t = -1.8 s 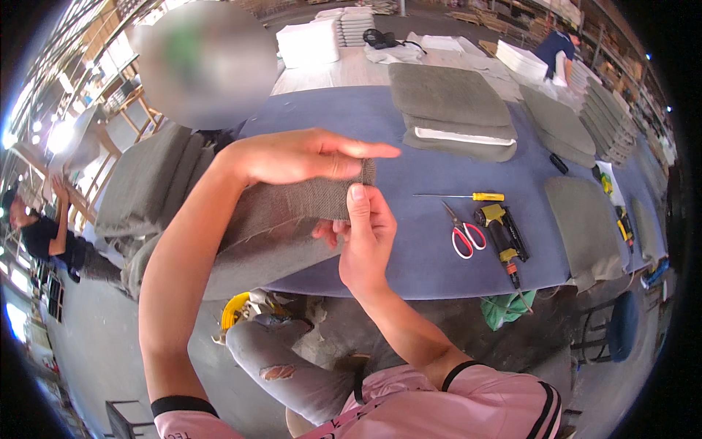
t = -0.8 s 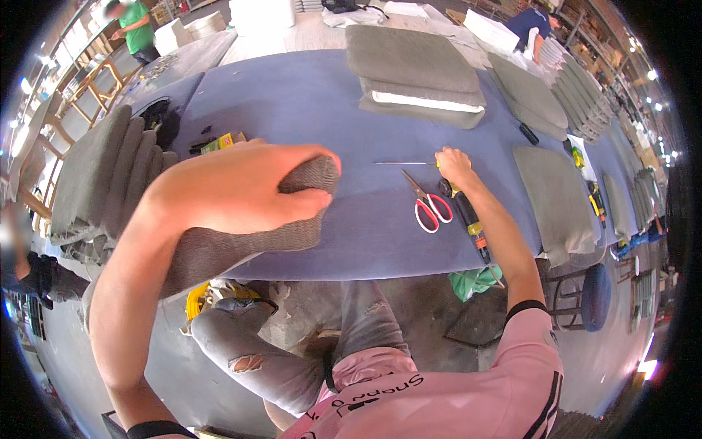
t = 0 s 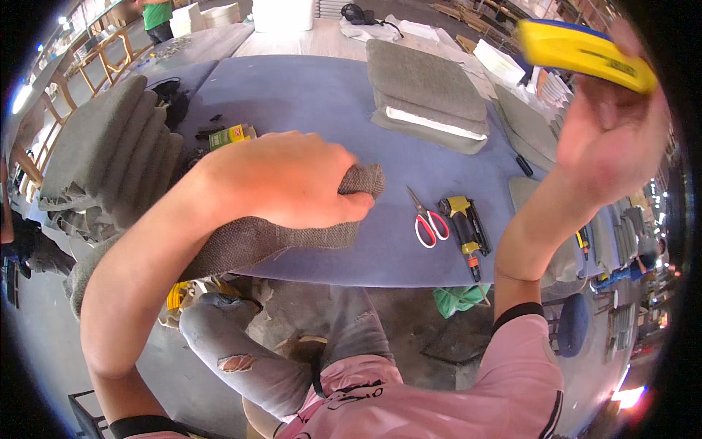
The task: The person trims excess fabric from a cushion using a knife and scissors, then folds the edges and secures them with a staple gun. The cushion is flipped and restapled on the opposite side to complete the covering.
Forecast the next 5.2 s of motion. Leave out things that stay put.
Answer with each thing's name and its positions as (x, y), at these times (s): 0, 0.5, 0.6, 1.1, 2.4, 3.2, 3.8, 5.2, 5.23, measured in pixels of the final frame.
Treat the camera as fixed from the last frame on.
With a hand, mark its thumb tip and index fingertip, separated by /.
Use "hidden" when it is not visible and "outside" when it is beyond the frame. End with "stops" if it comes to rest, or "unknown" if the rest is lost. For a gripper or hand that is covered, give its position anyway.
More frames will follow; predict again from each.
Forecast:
gray fabric seat cushion: (236, 239) (233, 244) (241, 242) (233, 247) (229, 207) (247, 249) (195, 255) (274, 242) (272, 242)
yellow-handled screwdriver: (625, 71) (425, 58) (564, 29) (442, 105) (425, 186) stops
yellow and black pneumatic staple gun: (463, 225) (463, 225) (463, 225) (463, 225) (452, 213) (416, 255) (406, 272) (488, 233) (488, 233)
left hand: (361, 202)/(323, 186) (354, 207)/(313, 191) (355, 208)/(315, 193) (347, 215)/(312, 197) (340, 147)/(334, 104) (341, 192)/(350, 146) (339, 210)/(357, 167) (259, 345)/(248, 329) (256, 344)/(243, 326)
right hand: (627, 68)/(591, 23) (474, 37)/(452, 25) (551, 19)/(510, 0) (479, 91)/(454, 89) (448, 231)/(460, 204) (363, 259)/(369, 244) (359, 274)/(365, 262) (342, 325)/(335, 324) (336, 321)/(331, 317)

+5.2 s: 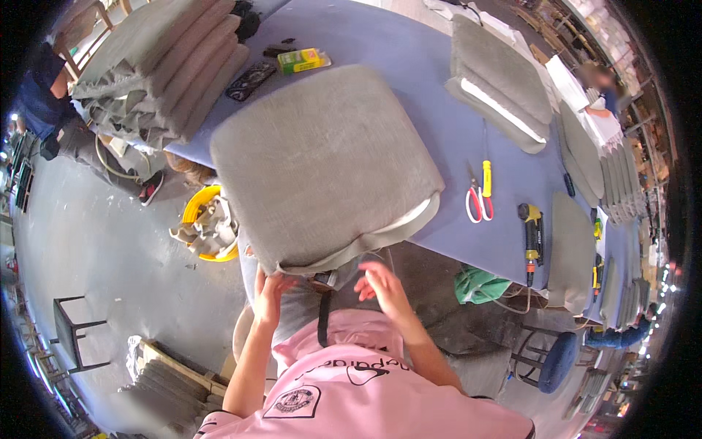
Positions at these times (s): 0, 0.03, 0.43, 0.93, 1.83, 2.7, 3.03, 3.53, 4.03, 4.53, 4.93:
gray fabric seat cushion: (324, 165) (322, 164) (317, 163) (325, 167) (338, 150) (341, 162) (343, 159) (337, 153) (322, 160) stops
yellow and black pneumatic staple gun: (532, 230) (532, 230) (532, 230) (532, 230) (532, 230) (388, 277) (379, 265) (449, 253) (511, 231) (511, 231) (512, 223)
left hand: (276, 268)/(267, 250) (273, 266)/(264, 245) (300, 256)/(251, 219) (320, 269)/(280, 220) (362, 238)/(353, 234) (355, 221)/(346, 226) (353, 224)/(344, 228) (303, 232)/(292, 237) (387, 205)/(377, 201) (377, 236)/(371, 218) (390, 215)/(370, 211)
right hand: (370, 269)/(361, 267) (366, 263)/(358, 259) (370, 242)/(359, 258) (364, 263)/(354, 267) (501, 221)/(520, 209) (380, 295)/(387, 270) (367, 284)/(374, 264) (435, 269)/(450, 249) (425, 231)/(417, 242) (380, 238)/(376, 252) (499, 236)/(519, 221)

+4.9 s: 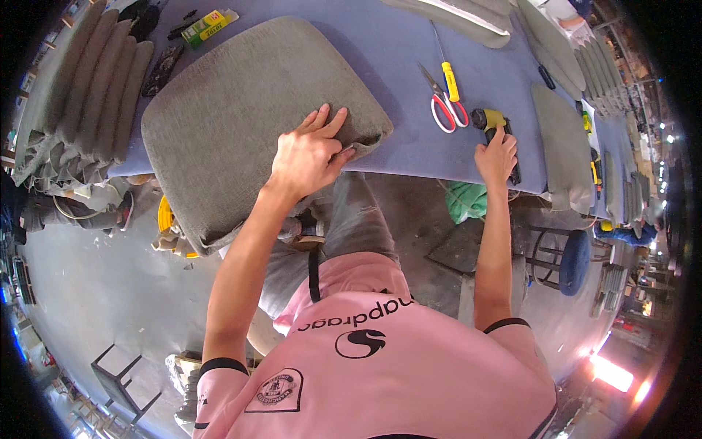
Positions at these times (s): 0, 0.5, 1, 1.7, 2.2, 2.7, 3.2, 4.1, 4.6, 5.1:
gray fabric seat cushion: (258, 123) (263, 118) (271, 116) stops
yellow and black pneumatic staple gun: (494, 130) (445, 194) (372, 199) (413, 208) (401, 178) (406, 182) (396, 185) (391, 186) (389, 188) (383, 185)
left hand: (348, 155)/(324, 158) (344, 156)/(316, 163) (344, 158)/(315, 163) (370, 149)/(358, 142) (369, 133)/(352, 134) (366, 154)/(353, 145) (367, 142)/(356, 136) (360, 147)/(343, 143) (346, 150)/(331, 149) (346, 149)/(333, 146)
right hand: (483, 146)/(502, 126) (427, 209)/(436, 189) (360, 227)/(370, 198) (396, 228)/(409, 204) (390, 203)/(397, 174) (386, 202)/(401, 178) (383, 210)/(391, 180) (375, 212)/(387, 182) (371, 212)/(387, 183) (362, 211)/(387, 179)

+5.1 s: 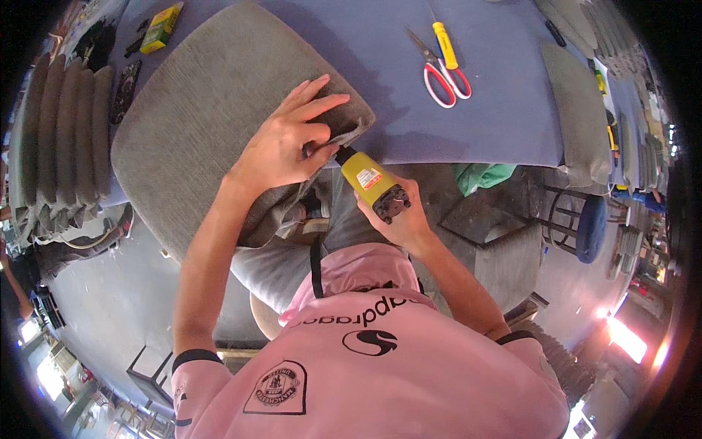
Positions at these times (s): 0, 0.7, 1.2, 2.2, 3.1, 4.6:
yellow and black pneumatic staple gun: (372, 182) (364, 180) (361, 194) (356, 195) (351, 201) (410, 197)
left hand: (326, 146)/(308, 146) (331, 139)/(310, 141) (316, 158)/(294, 156) (310, 165)/(290, 163) (309, 166)/(293, 167) (363, 216)/(340, 174)
right hand: (355, 208)/(379, 170) (351, 206)/(363, 179) (348, 216)/(357, 184) (341, 221)/(361, 184) (334, 228)/(349, 197) (376, 226)/(367, 195)

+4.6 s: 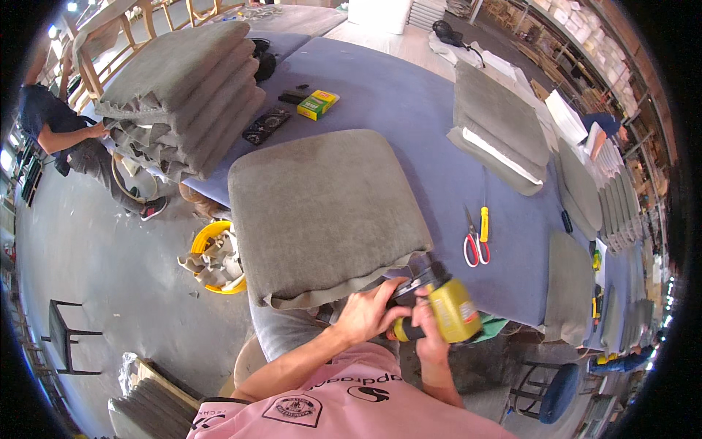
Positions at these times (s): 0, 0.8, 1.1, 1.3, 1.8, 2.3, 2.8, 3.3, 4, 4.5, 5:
yellow and black pneumatic staple gun: (441, 304) (484, 287) (471, 275) (462, 277) (468, 274) (466, 272) (466, 267) (499, 249) (517, 259) stops
green and yellow staple box: (317, 104) (317, 104) (317, 104) (317, 104) (318, 102) (321, 98) (316, 58) (319, 80) stops
left hand: (402, 311)/(398, 281) outside (203, 364)/(443, 371) (440, 228)/(493, 263) (323, 113)/(313, 94) (318, 109)/(321, 86) (321, 85)/(315, 48) (334, 149)/(333, 132) (322, 166)/(326, 149) (319, 153)/(306, 139) (412, 288)/(400, 273)
right hand: (421, 310)/(419, 293) (470, 285)/(474, 298) (459, 279)/(469, 284) (451, 286)/(461, 282) (456, 285)/(467, 282) (455, 283)/(464, 279) (455, 279)/(467, 279) (483, 255)/(492, 255) (486, 278)/(510, 265) (499, 318)/(496, 319) (574, 283)/(578, 279)

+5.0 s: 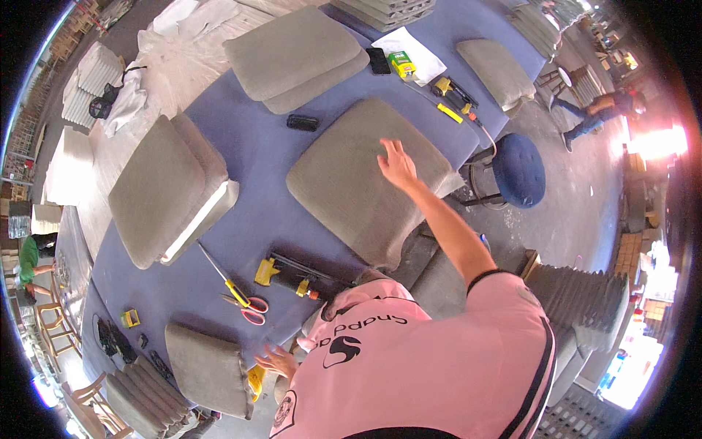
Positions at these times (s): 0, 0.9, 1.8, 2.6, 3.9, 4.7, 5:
green and yellow staple box: (403, 65) (397, 61) (306, 276) (275, 405) (202, 393) (177, 383) (186, 389)
strip of metal staples: hidden hidden hidden hidden hidden (168, 374) (176, 387)
left hand: (270, 345)/(258, 344) (296, 331)/(299, 327) (294, 279)/(306, 261) (268, 401)/(268, 386) (205, 387)/(208, 373) (175, 376)/(177, 363) (185, 383)/(186, 370)
right hand: (380, 158)/(382, 143) (396, 75)/(414, 70) (335, 277)/(316, 254) (270, 369)/(265, 367) (207, 374)/(193, 368) (171, 373)/(163, 368) (179, 389)/(173, 384)

